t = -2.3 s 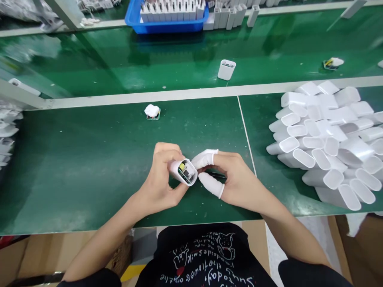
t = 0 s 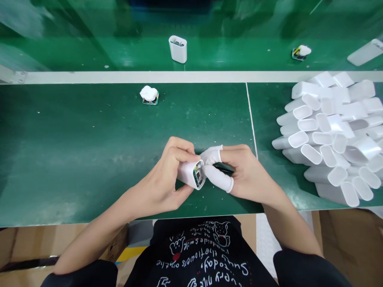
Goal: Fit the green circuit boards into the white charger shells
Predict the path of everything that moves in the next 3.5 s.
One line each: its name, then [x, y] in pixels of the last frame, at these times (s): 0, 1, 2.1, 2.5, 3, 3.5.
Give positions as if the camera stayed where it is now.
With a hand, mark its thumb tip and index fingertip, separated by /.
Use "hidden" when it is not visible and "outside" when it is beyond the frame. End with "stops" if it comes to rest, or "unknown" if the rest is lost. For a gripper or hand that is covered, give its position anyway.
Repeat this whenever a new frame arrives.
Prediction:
white charger shell with circuit board: [192, 174] [187, 159] [176, 175] [139, 220] [167, 193] [159, 213]
left hand: [189, 175]/[199, 163] [199, 162]/[192, 141] [194, 184]/[174, 151] [169, 199]/[139, 224] [187, 182]/[161, 182] [188, 201]/[149, 212]
right hand: [202, 168]/[210, 180] [195, 152]/[193, 145] [187, 167]/[169, 166] [218, 165]/[219, 163] [164, 212]/[174, 173] [216, 164]/[217, 163]

